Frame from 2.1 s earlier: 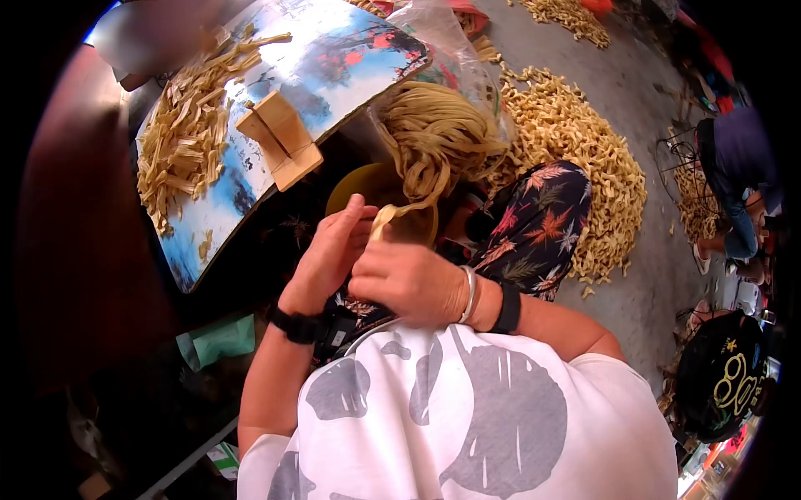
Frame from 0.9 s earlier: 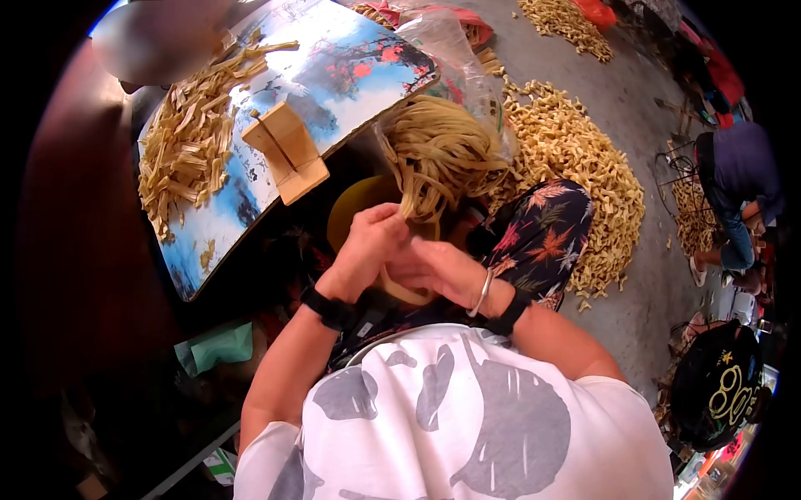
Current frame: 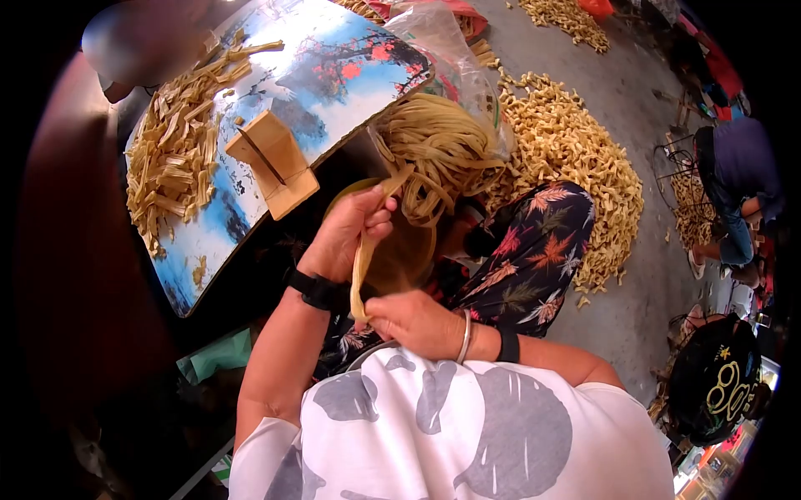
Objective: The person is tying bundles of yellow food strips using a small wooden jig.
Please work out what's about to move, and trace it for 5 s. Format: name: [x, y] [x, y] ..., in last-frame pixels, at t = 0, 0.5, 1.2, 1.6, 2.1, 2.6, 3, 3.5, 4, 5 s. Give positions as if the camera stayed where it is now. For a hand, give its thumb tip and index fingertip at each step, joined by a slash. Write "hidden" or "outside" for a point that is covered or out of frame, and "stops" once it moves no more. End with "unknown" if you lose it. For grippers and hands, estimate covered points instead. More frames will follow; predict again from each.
long yellow tofu skin strip: [364, 254] [415, 192] [379, 245] [383, 250] [370, 252] [360, 251] [356, 245] [352, 256] [334, 251] [332, 264]
left hand: [377, 185]/[395, 191] [346, 237]/[357, 222] [356, 211]/[401, 227] [373, 249]/[375, 245] [355, 257]/[361, 237] [352, 259]/[354, 233] [348, 250]/[353, 245] [329, 257]/[330, 257] [322, 253]/[332, 241] [327, 271]/[341, 283]
right hand: [370, 319]/[367, 315] [453, 155]/[441, 158] [385, 244]/[383, 240] [395, 236]/[397, 232] [373, 229]/[378, 232] [364, 246]/[361, 242] [361, 239]/[355, 244] [372, 248]/[380, 247] [363, 257]/[374, 254] [333, 248]/[339, 251]

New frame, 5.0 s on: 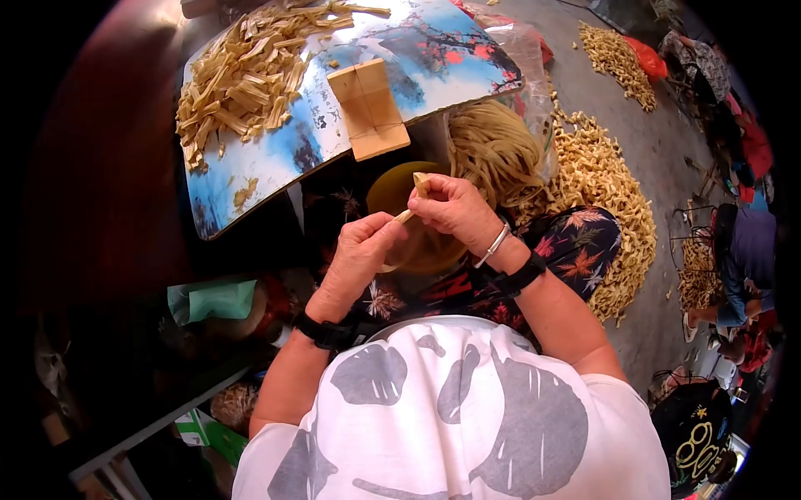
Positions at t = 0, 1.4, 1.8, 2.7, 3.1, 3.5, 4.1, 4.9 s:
long yellow tofu skin strip: [404, 216] [374, 95] [387, 146] [401, 131] [389, 133] [361, 96] [349, 101] [400, 197]
yellow tofu skin knot: hidden hidden hidden hidden hidden hidden [396, 87] [430, 199]
left hand: [398, 222]/[406, 238] [335, 96]/[342, 92] [336, 110]/[350, 102] [404, 142]/[398, 125] [386, 147]/[385, 133] [345, 107]/[340, 104] [343, 96]/[341, 100] [403, 205]/[411, 201]
right hand: [411, 201]/[414, 207] [382, 94]/[383, 92] [396, 103]/[385, 113] [402, 108]/[403, 115] [390, 116]/[400, 128] [388, 80]/[389, 85] [396, 86]/[399, 84] [425, 203]/[441, 186]

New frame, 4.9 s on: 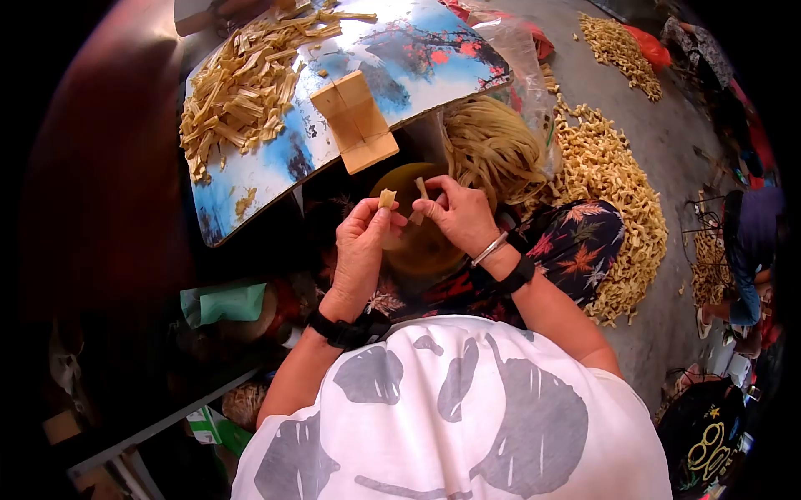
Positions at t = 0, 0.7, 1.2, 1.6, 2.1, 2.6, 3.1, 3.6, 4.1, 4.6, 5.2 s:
long yellow tofu skin strip: [387, 200] [424, 223] [430, 240] [425, 239] [417, 228] [401, 214] [421, 220] [393, 220] [343, 100] [324, 142] [407, 231]
left hand: [390, 208]/[399, 204] [422, 229]/[424, 224] [420, 234]/[434, 222] [412, 236]/[428, 223] [404, 222]/[403, 221] [408, 221]/[412, 209] [408, 233]/[412, 230] [376, 228]/[385, 232] [328, 103]/[328, 109] [319, 134]/[328, 125] [399, 220]/[412, 222]
right hand: [414, 205]/[431, 186] [427, 257]/[425, 254] [430, 225]/[430, 235] [430, 229]/[416, 235] [427, 232]/[429, 229] [419, 239]/[423, 221] [409, 221]/[414, 220] [407, 201]/[403, 205] [364, 87]/[372, 81] [398, 129]/[401, 130] [404, 233]/[401, 224]

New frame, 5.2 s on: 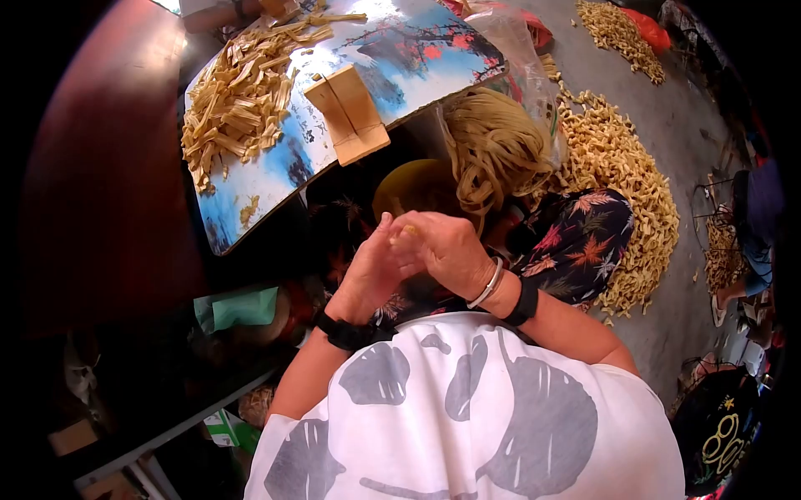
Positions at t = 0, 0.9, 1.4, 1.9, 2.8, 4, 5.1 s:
long yellow tofu skin strip: [408, 231] [417, 229] [411, 215] [394, 214] [419, 223] [361, 163] [351, 129]
left hand: [400, 220]/[414, 221] [401, 235]/[419, 207] [403, 225]/[401, 223] [401, 224]/[404, 207] [410, 234]/[412, 226] [345, 178]/[347, 179] [362, 132]/[367, 135]
right hand: [404, 233]/[401, 224] [421, 226]/[420, 223] [415, 223]/[413, 220] [418, 231]/[421, 224] [416, 204]/[421, 203] [377, 139]/[377, 144] [369, 149]/[372, 150]

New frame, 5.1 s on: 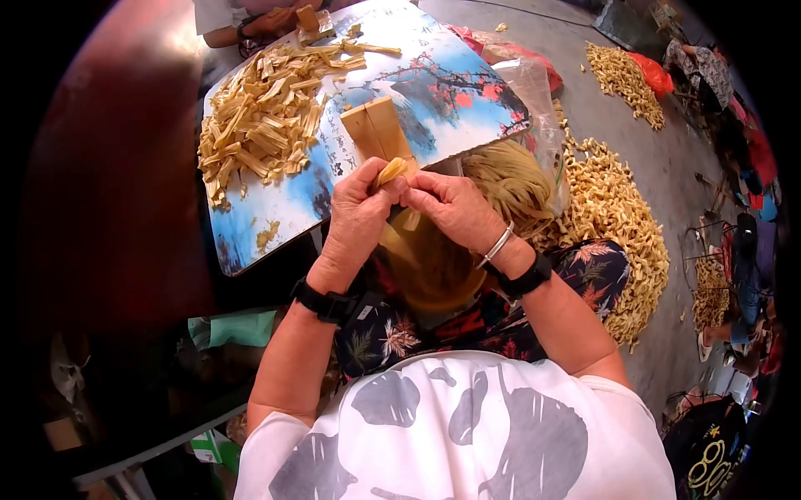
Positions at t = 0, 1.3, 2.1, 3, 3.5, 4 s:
long yellow tofu skin strip: [390, 172] [448, 287] [435, 283] [404, 255] [428, 261] [435, 251]
left hand: [403, 178]/[405, 181] [426, 290]/[443, 279] [427, 276]/[435, 259] [411, 264]/[416, 253] [420, 273]/[419, 264] [425, 272]/[431, 281]
right hand: [407, 195]/[406, 195] [455, 273]/[453, 277] [443, 276]/[431, 281] [433, 272]/[435, 266] [414, 274]/[418, 268] [419, 257]/[427, 256]

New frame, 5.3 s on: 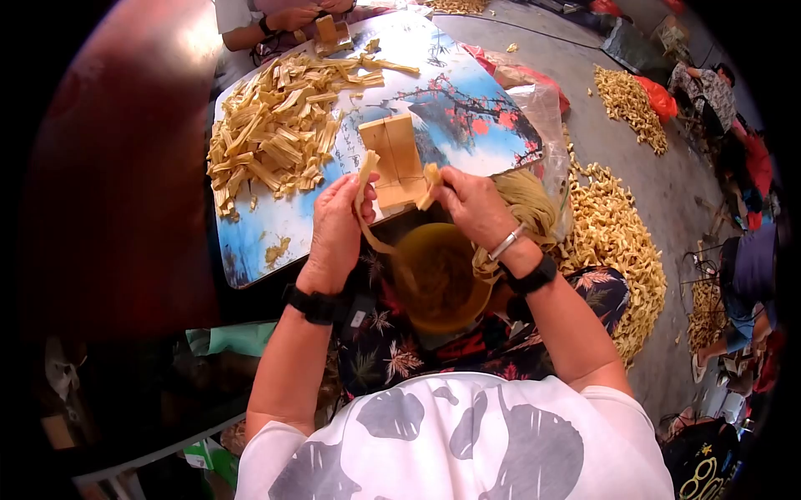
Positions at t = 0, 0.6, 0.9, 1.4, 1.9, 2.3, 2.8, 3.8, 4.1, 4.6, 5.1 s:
long yellow tofu skin strip: [360, 200] [442, 292] [452, 301] [443, 297] [444, 305] [445, 307] [439, 303] [434, 290] [432, 285] [435, 299] [440, 300]
left hand: [357, 176]/[375, 175] [428, 289]/[439, 286] [429, 306]/[442, 294] [427, 303]/[437, 291] [430, 300]/[446, 288] [432, 295]/[444, 287] [430, 305]/[441, 293] [411, 284]/[412, 278] [430, 292]/[426, 279] [433, 304]/[431, 301] [433, 311]/[436, 310]
right hand: [431, 189]/[439, 185] [423, 337]/[412, 328] [454, 293]/[452, 291] [445, 295]/[437, 298] [449, 288]/[440, 298] [447, 291]/[437, 301] [446, 295]/[437, 296] [453, 296]/[453, 300] [440, 301]/[445, 295] [435, 291]/[433, 291] [435, 302]/[438, 296]

